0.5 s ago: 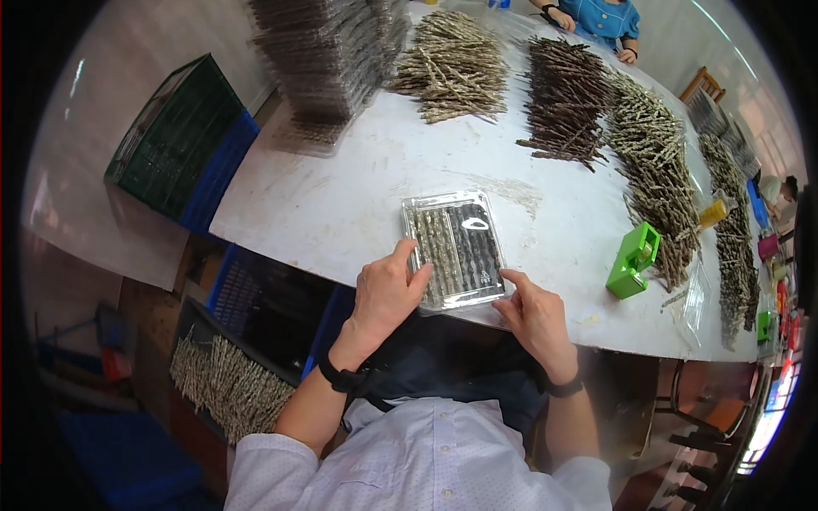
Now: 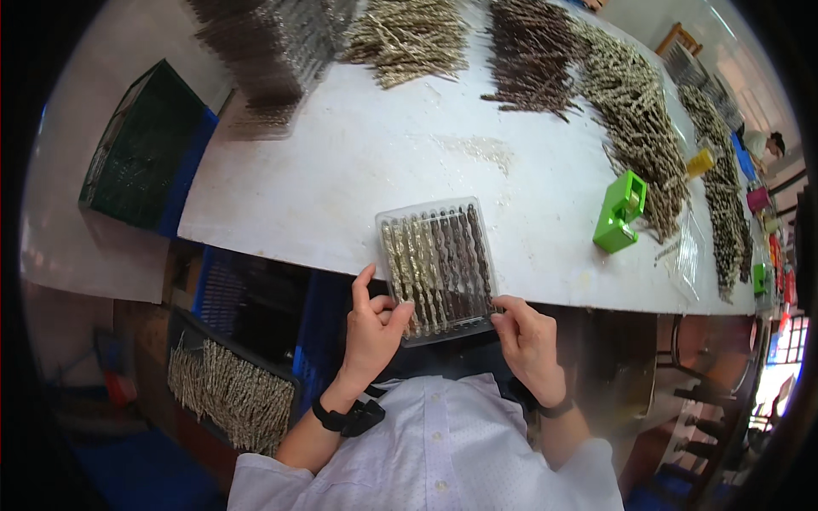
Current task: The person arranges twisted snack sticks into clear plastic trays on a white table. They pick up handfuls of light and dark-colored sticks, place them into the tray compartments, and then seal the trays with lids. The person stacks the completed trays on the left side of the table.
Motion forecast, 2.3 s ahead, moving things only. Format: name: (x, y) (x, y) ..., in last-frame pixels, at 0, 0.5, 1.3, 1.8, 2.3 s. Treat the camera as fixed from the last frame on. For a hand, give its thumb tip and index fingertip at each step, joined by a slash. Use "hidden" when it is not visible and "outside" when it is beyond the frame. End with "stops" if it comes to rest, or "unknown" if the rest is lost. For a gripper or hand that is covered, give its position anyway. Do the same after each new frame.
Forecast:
clear plastic tray of twisted snack sticks: (436, 271) (453, 300) (528, 333) (586, 320) (592, 318)
strip of clear tape: hidden hidden (622, 215) (567, 436) (564, 382)
left hand: (409, 306)/(374, 268) (422, 321)/(420, 302) (514, 332)/(525, 322) (578, 308)/(585, 309) (582, 305)/(590, 308)
right hand: (492, 316)/(497, 303) (501, 344)/(494, 339) (624, 213)/(616, 221) (571, 438)/(568, 439) (557, 389)/(553, 390)

